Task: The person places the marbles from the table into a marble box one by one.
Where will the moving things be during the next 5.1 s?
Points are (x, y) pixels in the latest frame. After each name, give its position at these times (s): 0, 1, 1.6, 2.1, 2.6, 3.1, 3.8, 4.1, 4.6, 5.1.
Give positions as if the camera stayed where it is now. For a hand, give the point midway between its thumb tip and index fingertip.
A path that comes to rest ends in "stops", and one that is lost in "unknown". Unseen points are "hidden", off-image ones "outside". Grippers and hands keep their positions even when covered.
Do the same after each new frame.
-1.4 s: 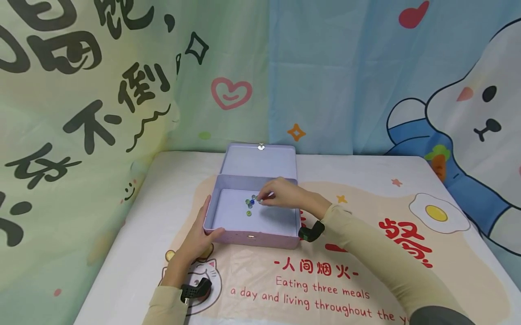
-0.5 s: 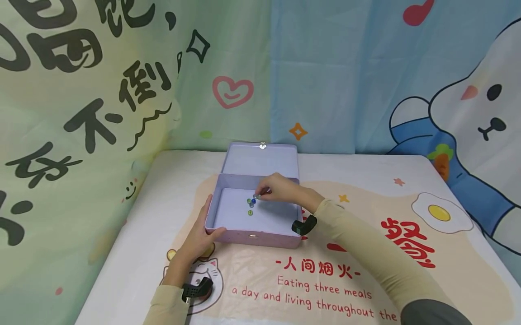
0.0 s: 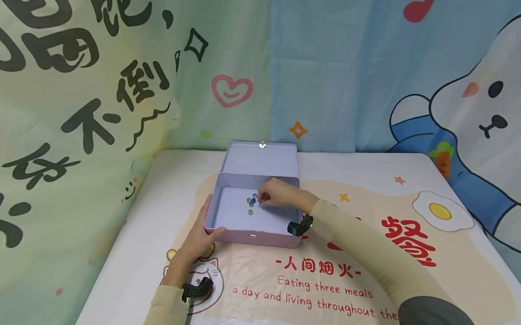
green glass marble: (260, 200) (255, 201) (255, 201) (255, 201) (251, 211) stops
right hand: (268, 203) (263, 202) (264, 203) (264, 198) (275, 193) (303, 189) (343, 208) (349, 218) (348, 229) (345, 232)

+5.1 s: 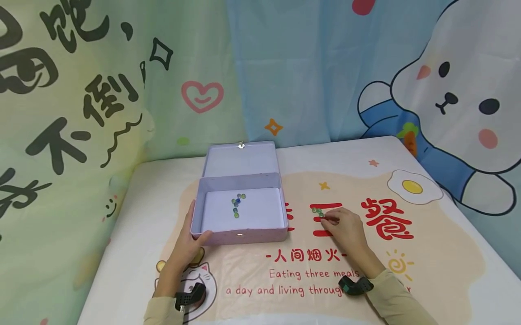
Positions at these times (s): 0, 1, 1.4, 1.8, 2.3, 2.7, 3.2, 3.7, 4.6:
blue glass marble: (323, 218) (324, 219) (323, 217) (318, 213) (309, 206) (301, 202) (283, 197) (268, 195) (245, 195)
right hand: (327, 218) (328, 218) (327, 217) (323, 212) (313, 206) (304, 202) (287, 197) (274, 196) (253, 197)

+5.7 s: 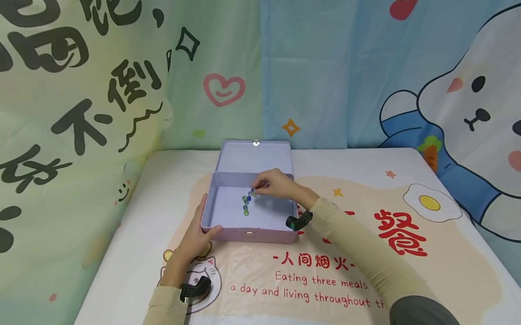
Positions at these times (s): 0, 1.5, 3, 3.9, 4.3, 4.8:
blue glass marble: (253, 190) (258, 198) (242, 204) stops
right hand: (260, 191) (266, 201) (282, 186) (331, 195) (340, 208) (341, 217)

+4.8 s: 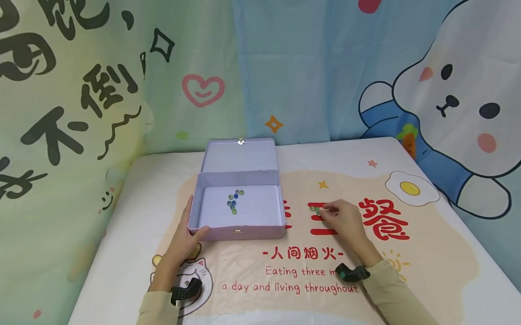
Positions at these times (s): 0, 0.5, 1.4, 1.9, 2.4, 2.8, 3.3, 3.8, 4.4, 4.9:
green glass marble: (318, 212) (319, 212) (319, 213) (319, 214) (316, 213) (313, 211) (307, 209) (300, 206) (286, 204) (273, 206)
right hand: (327, 209) (324, 213) (324, 214) (324, 212) (320, 212) (316, 211) (311, 208) (303, 206) (290, 205) (278, 206)

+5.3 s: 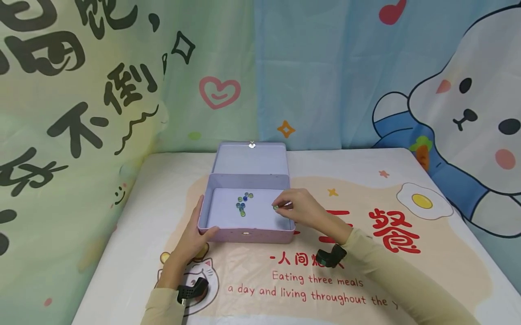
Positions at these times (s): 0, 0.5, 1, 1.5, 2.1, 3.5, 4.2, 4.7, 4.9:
green glass marble: (275, 207) (266, 206) (263, 201) (258, 196) (251, 192) (256, 196) (256, 201) stops
right hand: (281, 208) (273, 208) (269, 201) (265, 197) (259, 192) (263, 198) stops

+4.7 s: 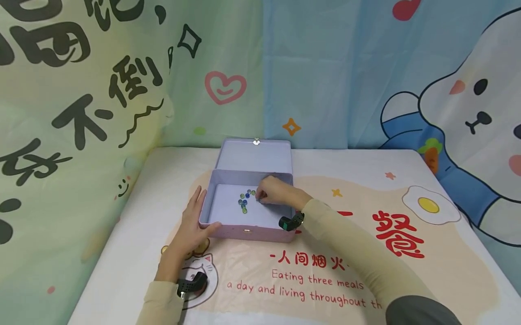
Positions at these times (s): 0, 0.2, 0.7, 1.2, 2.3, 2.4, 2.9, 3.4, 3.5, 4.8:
green glass marble: hidden hidden hidden (330, 217) (330, 217) (330, 217) (329, 216) (329, 216) (329, 216) (312, 208)
right hand: (265, 199) (265, 198) (268, 192) (306, 192) (335, 216) (335, 216) (333, 217) (332, 218) (332, 218) (316, 208)

